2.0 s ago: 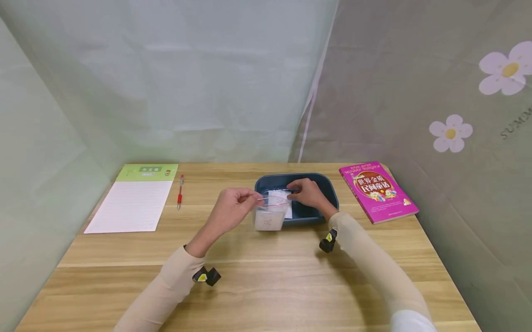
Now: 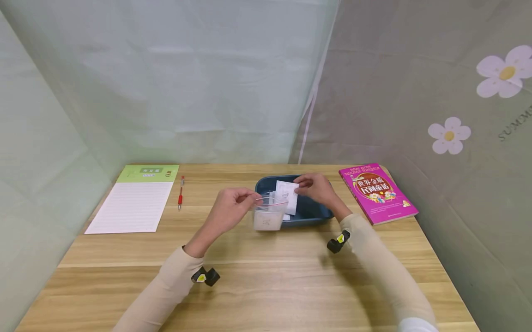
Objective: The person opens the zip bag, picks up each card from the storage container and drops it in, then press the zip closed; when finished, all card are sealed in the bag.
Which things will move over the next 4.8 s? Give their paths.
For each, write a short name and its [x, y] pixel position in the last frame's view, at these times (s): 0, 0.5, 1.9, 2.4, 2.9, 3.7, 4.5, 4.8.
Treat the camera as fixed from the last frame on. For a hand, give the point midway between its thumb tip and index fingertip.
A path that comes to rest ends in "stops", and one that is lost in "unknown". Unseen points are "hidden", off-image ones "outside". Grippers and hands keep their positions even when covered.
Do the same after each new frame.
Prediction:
white card with drawing: [286, 197] [288, 187] [279, 182] [277, 187] [275, 195] [271, 210] hidden hidden
right hand: [286, 186] [290, 175] [287, 171] [285, 178] [281, 184] [276, 196] [280, 188] [281, 191]

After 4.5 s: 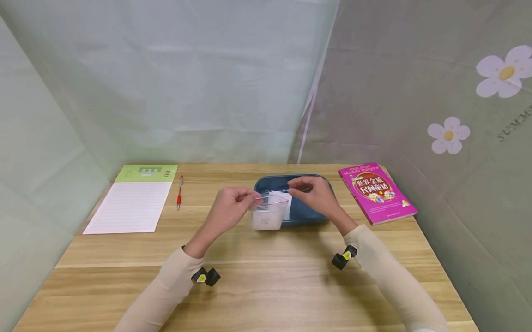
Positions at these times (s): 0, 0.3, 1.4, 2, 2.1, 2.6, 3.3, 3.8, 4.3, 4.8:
white card with drawing: [280, 205] [280, 205] [280, 205] [281, 204] [281, 204] [282, 201] [286, 190] [286, 180] [285, 174] [278, 180]
right hand: [279, 188] [280, 191] [280, 196] [279, 197] [279, 196] [281, 191] [286, 179] [290, 170] [293, 164] [286, 170]

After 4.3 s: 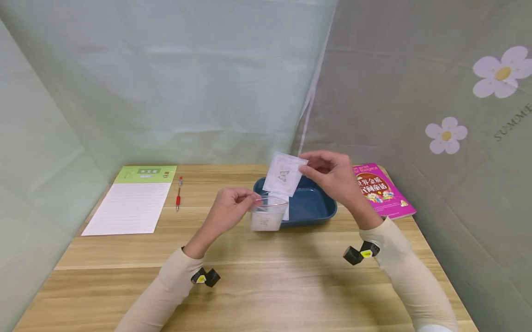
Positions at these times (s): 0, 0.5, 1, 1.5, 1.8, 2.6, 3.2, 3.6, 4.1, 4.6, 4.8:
white card with drawing: [283, 174] [277, 180] [274, 190] [272, 199] [271, 205] hidden hidden hidden hidden hidden hidden
right hand: [292, 164] [285, 170] [280, 180] [277, 188] [275, 191] [274, 197] [278, 187] [278, 189] [278, 192] stops

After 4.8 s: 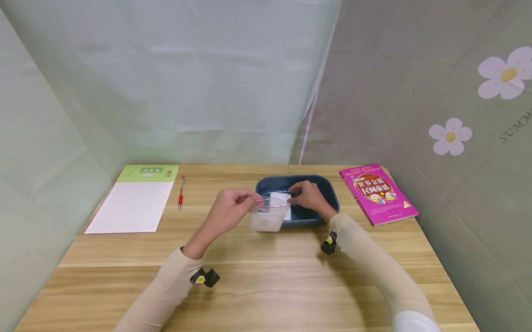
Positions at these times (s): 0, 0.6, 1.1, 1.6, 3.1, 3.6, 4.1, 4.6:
white card with drawing: [280, 205] [281, 205] [281, 205] [284, 202] [287, 180] [284, 176] [279, 186] [275, 196]
right hand: [279, 197] [280, 198] [279, 197] [281, 191] [293, 170] [294, 167] [289, 177] [283, 187]

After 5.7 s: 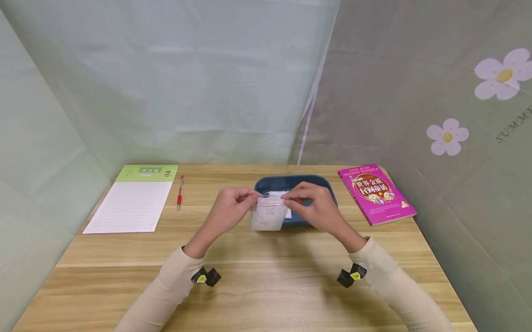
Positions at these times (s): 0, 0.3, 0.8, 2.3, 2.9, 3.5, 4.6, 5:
white card with drawing: hidden hidden [280, 205] [280, 205] [280, 205] [283, 203] [285, 190] [286, 181]
right hand: [275, 202] [275, 201] [280, 190] [278, 195] [277, 197] [280, 194] [287, 180] [290, 171]

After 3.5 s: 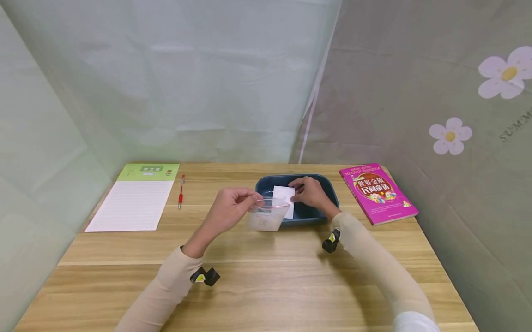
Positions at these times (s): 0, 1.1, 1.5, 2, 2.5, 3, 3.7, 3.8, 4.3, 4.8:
white card with drawing: [283, 202] [286, 189] [286, 180] [285, 173] [282, 179] [280, 187] [275, 198] [274, 200] [271, 211] [270, 213]
right hand: [281, 193] [288, 179] [291, 171] [295, 163] [292, 171] [289, 178] [281, 189] [280, 190] [277, 199] [275, 202]

